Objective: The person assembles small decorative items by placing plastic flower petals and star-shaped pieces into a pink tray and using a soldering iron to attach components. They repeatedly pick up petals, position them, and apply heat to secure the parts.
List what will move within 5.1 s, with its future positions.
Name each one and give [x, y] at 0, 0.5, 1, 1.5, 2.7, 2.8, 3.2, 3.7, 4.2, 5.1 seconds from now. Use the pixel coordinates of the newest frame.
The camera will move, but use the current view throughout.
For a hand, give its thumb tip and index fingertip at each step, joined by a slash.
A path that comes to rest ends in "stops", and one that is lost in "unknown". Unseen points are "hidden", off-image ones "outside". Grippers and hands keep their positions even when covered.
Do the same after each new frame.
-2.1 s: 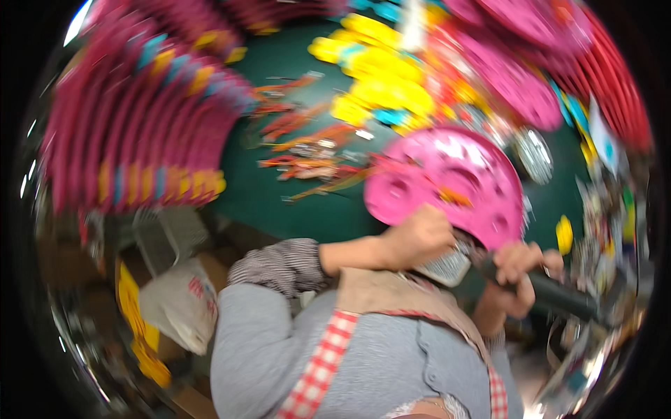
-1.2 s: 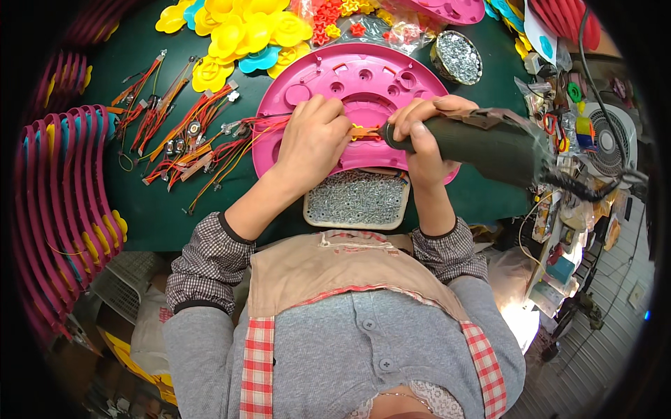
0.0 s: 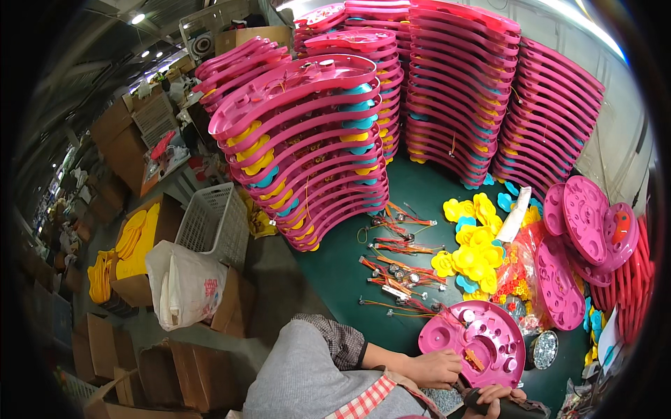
pink plastic tray with wiring: [475, 340] [475, 340] [479, 341] [475, 340] [493, 351] [495, 354] [477, 354] [479, 357] [477, 358] [474, 358]
dark electric screwdriver: [503, 407] outside [527, 385] [516, 363] [512, 407] [508, 414] outside [568, 390] [566, 396] [552, 403]
left hand: [446, 389]/[445, 381] [441, 394]/[441, 385] [435, 392]/[463, 367] [434, 393]/[462, 366] [498, 330]/[506, 323] [511, 345]/[517, 338] [503, 351]/[510, 347] [503, 350]/[502, 346] [495, 352]/[502, 348] [502, 369]/[504, 363]
right hand: [489, 400]/[498, 392] [495, 410]/[516, 399] [509, 364]/[535, 356] [491, 345]/[514, 336] [477, 403]/[495, 376] [470, 415]/[489, 386] outside/[520, 393] [564, 364]/[576, 365] [567, 372]/[581, 370] [547, 394]/[568, 382]

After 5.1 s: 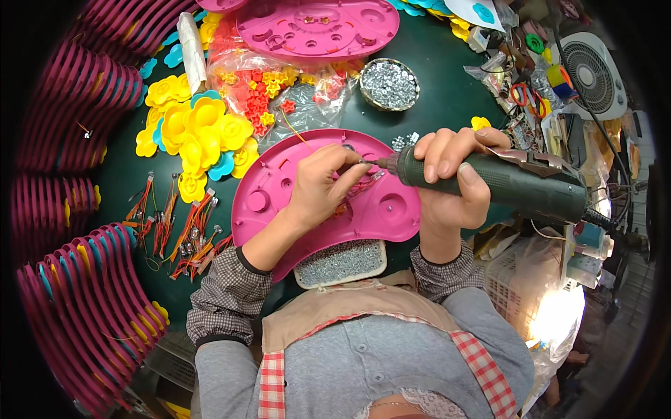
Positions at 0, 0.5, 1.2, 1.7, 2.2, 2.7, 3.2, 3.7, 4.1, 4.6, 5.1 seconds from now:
pink plastic tray with wiring: [330, 194] [330, 194] [323, 196] [330, 195] [327, 203] [327, 203] [327, 203] [327, 203] [327, 203] [319, 200] [316, 202]
dark electric screwdriver: [491, 180] [482, 188] [431, 121] [500, 132] [467, 77] [508, 107] [507, 143] [508, 174] [462, 160] [426, 136] [418, 144]
orange circuit board with wires: [341, 207] [341, 207] [344, 204] [348, 204] [322, 217] stops
left hand: [366, 170]/[359, 164] [362, 170]/[354, 160] [354, 171]/[352, 151] [352, 177]/[358, 151] [354, 139]/[357, 127] [397, 96]/[389, 89] [381, 128]/[369, 122] [371, 146]/[354, 142] [352, 160]/[334, 146] [351, 174]/[331, 160] [349, 172]/[333, 160]
right hand: [464, 173]/[482, 123] [449, 173]/[470, 126] [367, 125]/[375, 98] [453, 112]/[471, 92] [428, 70]/[442, 58] [466, 75]/[486, 60] [481, 124]/[494, 87] [480, 154]/[502, 107] [404, 142]/[432, 100] [370, 130]/[388, 95] [368, 134]/[386, 99]

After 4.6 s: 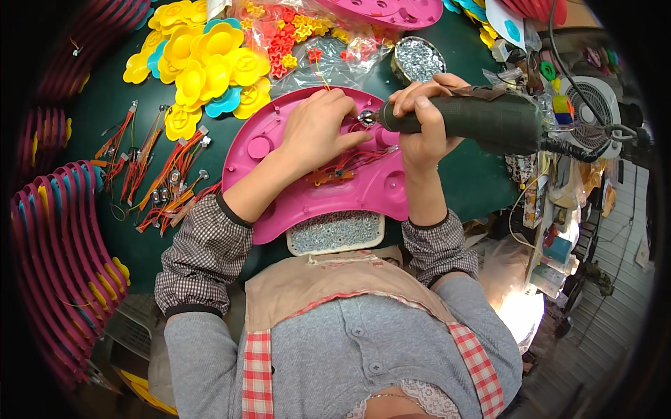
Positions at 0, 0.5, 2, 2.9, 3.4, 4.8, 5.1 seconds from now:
dark electric screwdriver: [470, 118] [457, 120] [446, 80] [529, 112] stops
orange circuit board with wires: [333, 176] [331, 174] [332, 174] [351, 175] [333, 182] [327, 176] [327, 175]
left hand: [364, 138]/[347, 119] [364, 135]/[350, 119] [354, 136]/[348, 114] [372, 146]/[369, 139] [312, 132]/[314, 106] [298, 144]/[295, 142] [299, 140]/[295, 135]
right hand: [419, 97]/[442, 71] [416, 99]/[442, 73] [385, 81]/[395, 55] [394, 160]/[396, 138] [362, 151]/[350, 122] [337, 124]/[330, 115] [344, 133]/[325, 117]

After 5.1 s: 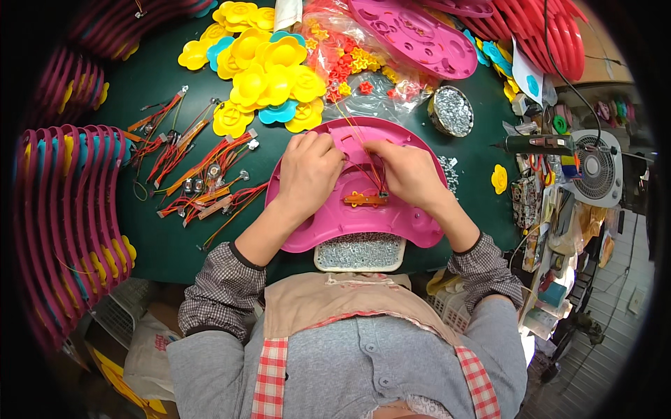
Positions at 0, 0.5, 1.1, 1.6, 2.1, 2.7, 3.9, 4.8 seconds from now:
pink plastic tray with wiring: [360, 183] [356, 182] [357, 185] [361, 190] [357, 177] [332, 82] hidden hidden
orange circuit board with wires: [364, 199] [363, 200] [364, 199] [364, 202] [365, 200] [345, 115] hidden hidden
left hand: [341, 164]/[339, 158] [342, 161]/[340, 156] [383, 146]/[401, 140] [377, 145]/[376, 143] [331, 160]/[332, 155] [226, 192]/[232, 171] [229, 59]/[222, 40] [241, 45]/[229, 38]
right hand: [381, 164]/[368, 147] [395, 152]/[387, 143] [404, 170]/[399, 160] [403, 175]/[392, 163] [445, 199]/[447, 193] [503, 161]/[492, 136] [424, 156]/[419, 150] [347, 27]/[348, 15]

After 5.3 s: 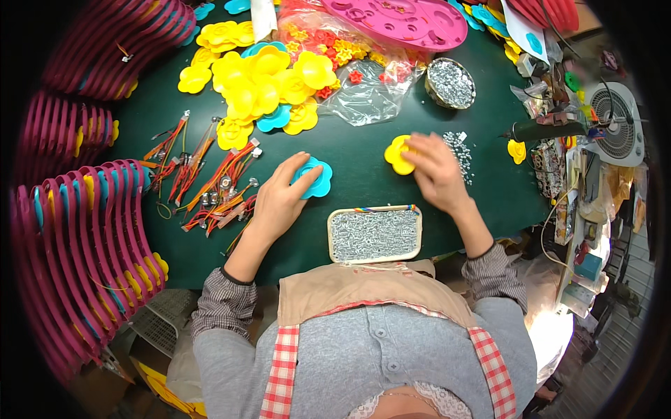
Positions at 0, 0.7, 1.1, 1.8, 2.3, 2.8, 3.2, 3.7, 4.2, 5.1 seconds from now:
pink plastic tray with star holes: [396, 21] [420, 24] [324, 72] [349, 137] [344, 136] [351, 127] [363, 144] [350, 151] stops
small yellow star piece: hidden hidden hidden hidden hidden hidden hidden hidden [361, 52] [369, 153]
left hand: [307, 193]/[316, 167] [296, 184]/[274, 154] [212, 130]/[215, 115] [245, 163]/[247, 152] [244, 156]/[245, 146] [275, 151]/[265, 128] [299, 178]/[285, 156] [320, 192]/[304, 155] [344, 206]/[342, 178] [345, 167]/[349, 145]
right hand: [417, 160]/[405, 147] [451, 37]/[453, 25] [481, 91]/[516, 48] [419, 161]/[436, 127] [416, 161]/[436, 124] [425, 157]/[442, 122] [443, 167]/[460, 133] [435, 106]/[438, 88] [359, 63]/[349, 49] [358, 170]/[353, 148]

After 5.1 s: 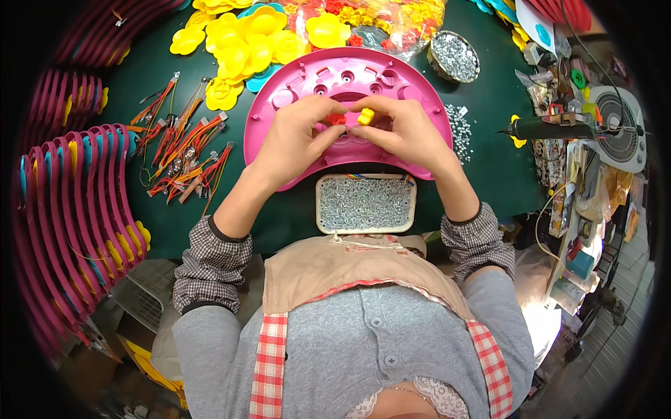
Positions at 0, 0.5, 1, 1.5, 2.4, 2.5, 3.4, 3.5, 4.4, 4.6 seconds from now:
dark electric screwdriver: [553, 130] [553, 130] [553, 130] [553, 130] [553, 130] [553, 130] [553, 130] [553, 130] [549, 159] [543, 169]
small red star piece: [337, 119] [343, 134] stops
small yellow star piece: [366, 116] [368, 128] [362, 132] stops
left hand: [339, 130]/[345, 107] [337, 140]/[340, 131] [335, 140]/[343, 131] [325, 164]/[325, 155] [331, 221]/[331, 214] [333, 223]/[333, 216] [341, 220]/[346, 211] [331, 194]/[338, 187] [326, 132]/[324, 126] [330, 131]/[326, 124]
right hand: [353, 133]/[349, 111] [371, 136]/[364, 124] [362, 137]/[361, 128] [340, 205]/[341, 194] [377, 139]/[375, 132] [375, 133]/[375, 127] [476, 109]/[488, 105] [555, 144]/[571, 152] [506, 182]/[512, 152] [495, 157]/[513, 141]

